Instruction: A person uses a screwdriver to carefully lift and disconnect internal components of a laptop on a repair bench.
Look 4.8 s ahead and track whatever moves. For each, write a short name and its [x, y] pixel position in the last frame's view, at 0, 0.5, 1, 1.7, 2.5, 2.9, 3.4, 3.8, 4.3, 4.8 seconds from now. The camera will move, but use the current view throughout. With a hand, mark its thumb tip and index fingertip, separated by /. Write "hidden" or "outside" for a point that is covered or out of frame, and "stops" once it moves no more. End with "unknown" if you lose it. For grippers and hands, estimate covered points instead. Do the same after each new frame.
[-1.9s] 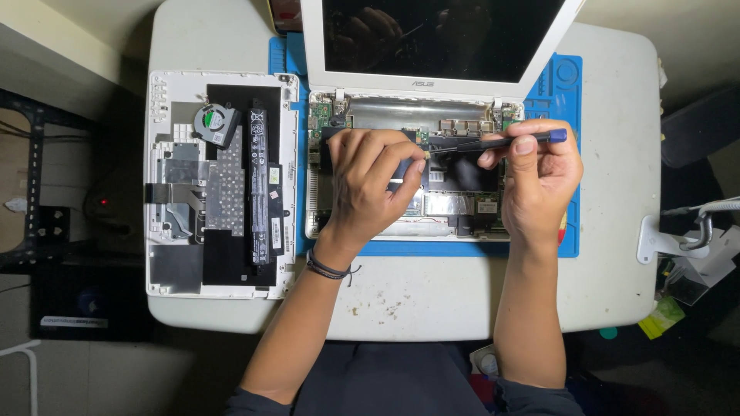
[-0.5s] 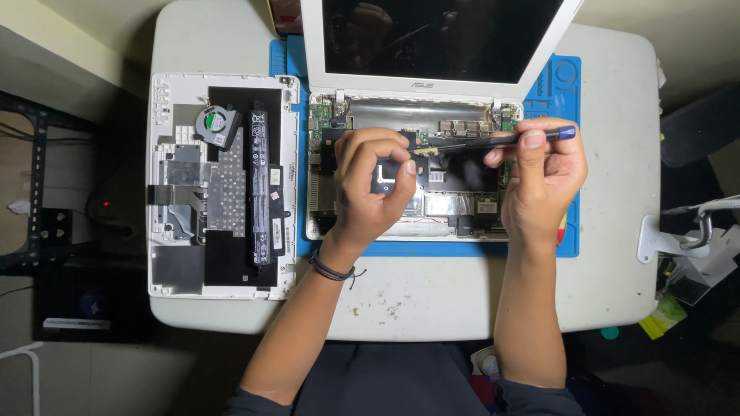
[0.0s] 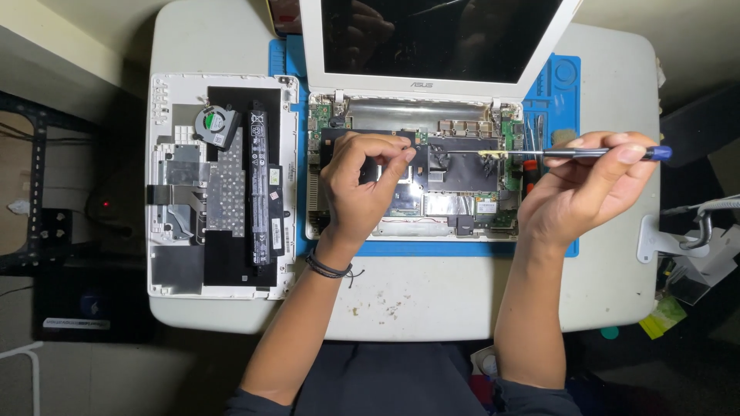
black precision screwdriver with blue cap: [546, 153] [536, 152] [542, 156] [479, 173] [454, 181] [432, 180] [404, 162] [424, 162] [431, 159] [435, 155]
left hand: [410, 149]/[400, 156] [424, 156]/[407, 160] [423, 168]/[417, 157] [370, 168]/[383, 163] [369, 178]/[382, 162] stops
right hand: [634, 147]/[613, 143] [614, 147]/[594, 141] [602, 151]/[604, 134] [516, 169]/[523, 154] [479, 185]/[477, 166] [448, 185]/[469, 154] [403, 155]/[406, 131] [456, 153]/[461, 130] [458, 147]/[469, 123] [465, 136]/[480, 112]

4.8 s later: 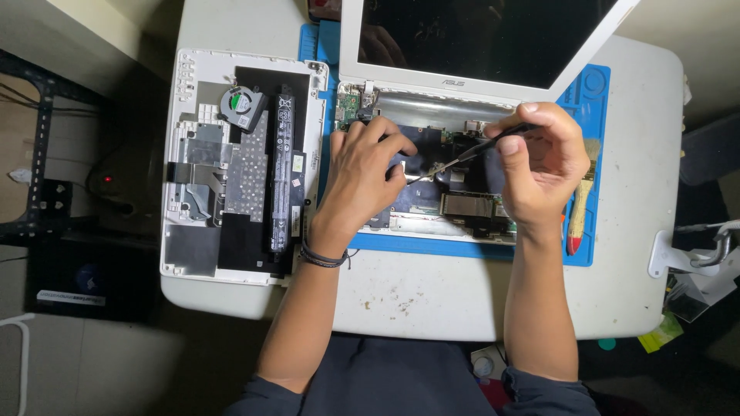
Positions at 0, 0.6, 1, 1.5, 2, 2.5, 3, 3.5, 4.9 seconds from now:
black precision screwdriver with blue cap: [473, 153] [476, 157] [471, 161] [472, 156] [474, 154] [469, 157] [465, 160] [461, 165] [474, 160]
right hand: [507, 136]/[524, 112] [504, 141]/[520, 129] [498, 140]/[522, 132] [505, 140]/[520, 120] [503, 133]/[518, 113] [493, 138]/[507, 118] [486, 145]/[504, 122] [457, 160]/[463, 142] [485, 140]/[512, 131]

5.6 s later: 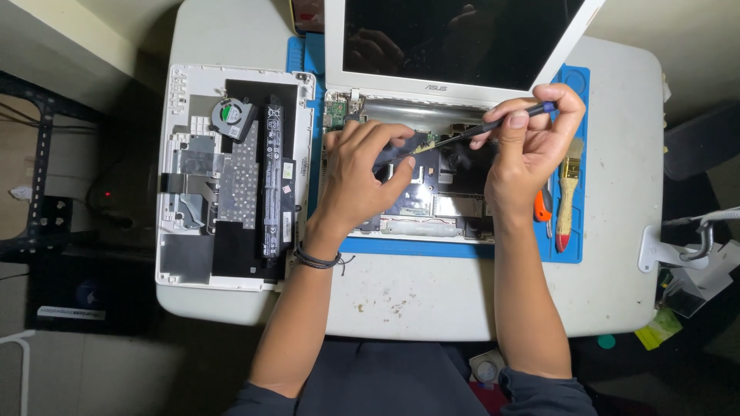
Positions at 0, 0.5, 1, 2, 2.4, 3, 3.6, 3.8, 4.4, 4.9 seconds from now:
black precision screwdriver with blue cap: [474, 131] [475, 133] [468, 143] [515, 133] [516, 133] [521, 135] [460, 179] [451, 182] [438, 189] [422, 193]
left hand: [412, 163]/[414, 138] [418, 157]/[422, 142] [418, 156]/[417, 157] [396, 142]/[399, 135] [404, 142]/[402, 138] [404, 141]/[404, 137] [363, 133]/[383, 130] [362, 132]/[384, 131] [367, 134]/[391, 136] [379, 140]/[399, 144]
right hand: [525, 109]/[546, 92] [521, 119]/[540, 97] [499, 130]/[512, 114] [589, 124]/[615, 116] [588, 123]/[619, 117] [593, 126]/[621, 120] [502, 156]/[525, 129] [481, 162]/[499, 137] [461, 179]/[473, 155] [422, 188]/[440, 163]

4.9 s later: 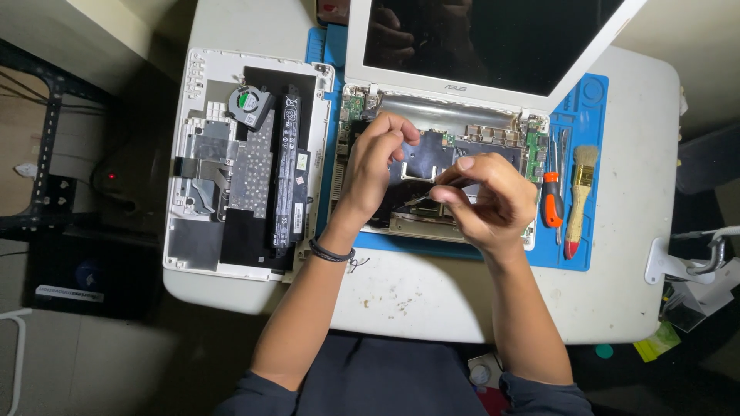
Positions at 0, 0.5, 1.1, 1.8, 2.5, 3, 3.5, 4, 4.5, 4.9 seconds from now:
black precision screwdriver with blue cap: [439, 191] [447, 172] [447, 177] [448, 181] [444, 189] [446, 187] [441, 180] [442, 177] [443, 176] [436, 186]
left hand: [397, 135]/[416, 141] [398, 137]/[414, 138] [399, 137]/[415, 140] [401, 140]/[415, 140] [409, 146]/[423, 145] [411, 147]/[424, 144] [409, 147]/[425, 146] [408, 146]/[427, 149] [403, 141]/[424, 144] [400, 141]/[420, 144]
right hand: [440, 186]/[460, 161] [464, 155]/[482, 118] [474, 164]/[488, 137] [477, 169]/[485, 154] [478, 177]/[481, 169] [469, 178]/[483, 169] [465, 167]/[479, 146] [465, 158]/[474, 136] [472, 158]/[479, 137] [449, 167]/[466, 153]

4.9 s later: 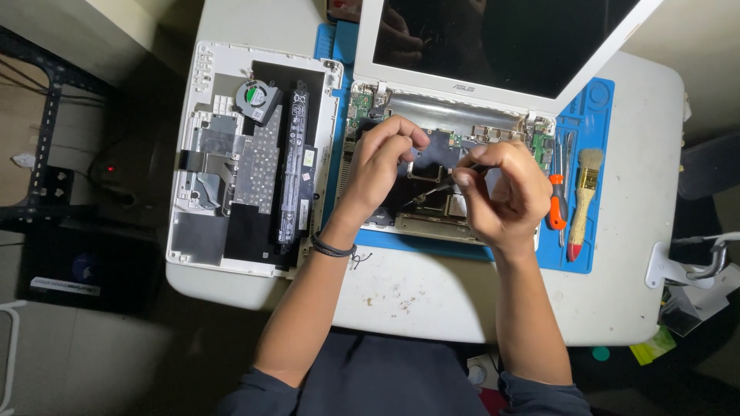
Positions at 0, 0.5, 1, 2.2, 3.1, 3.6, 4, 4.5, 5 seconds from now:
black precision screwdriver with blue cap: [446, 185] [445, 185] [442, 179] [436, 160] [444, 169] [446, 170] [444, 176] [446, 175] [440, 181]
left hand: [410, 139]/[430, 142] [413, 142]/[431, 144] [412, 142]/[432, 144] [379, 146]/[401, 154] stops
right hand: [460, 166]/[478, 153] [458, 176]/[470, 152] [458, 177]/[449, 152] [457, 144]/[453, 124] [477, 150]/[488, 132] [481, 150]/[488, 132] [462, 156]/[486, 147] [469, 158]/[485, 148] [452, 169]/[471, 162]

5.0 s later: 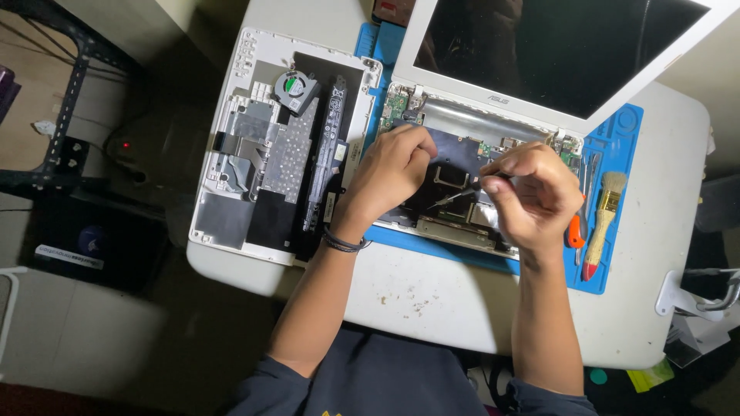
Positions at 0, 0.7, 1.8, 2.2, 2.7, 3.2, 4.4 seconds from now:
black precision screwdriver with blue cap: [474, 187] [519, 144] [533, 147] [537, 151] [579, 143] [585, 147] [521, 132]
left hand: [418, 150]/[432, 160] [438, 148]/[449, 159] [469, 156]/[476, 154] [468, 142]/[470, 144] [462, 134]/[457, 126] [462, 134]/[450, 134] [423, 175]/[427, 174]
right hand: [488, 176]/[508, 172] [575, 130]/[596, 126] [589, 142]/[605, 137] [592, 144]/[606, 141] [666, 149]/[691, 147] [671, 150]/[691, 151] [566, 136]/[594, 130]

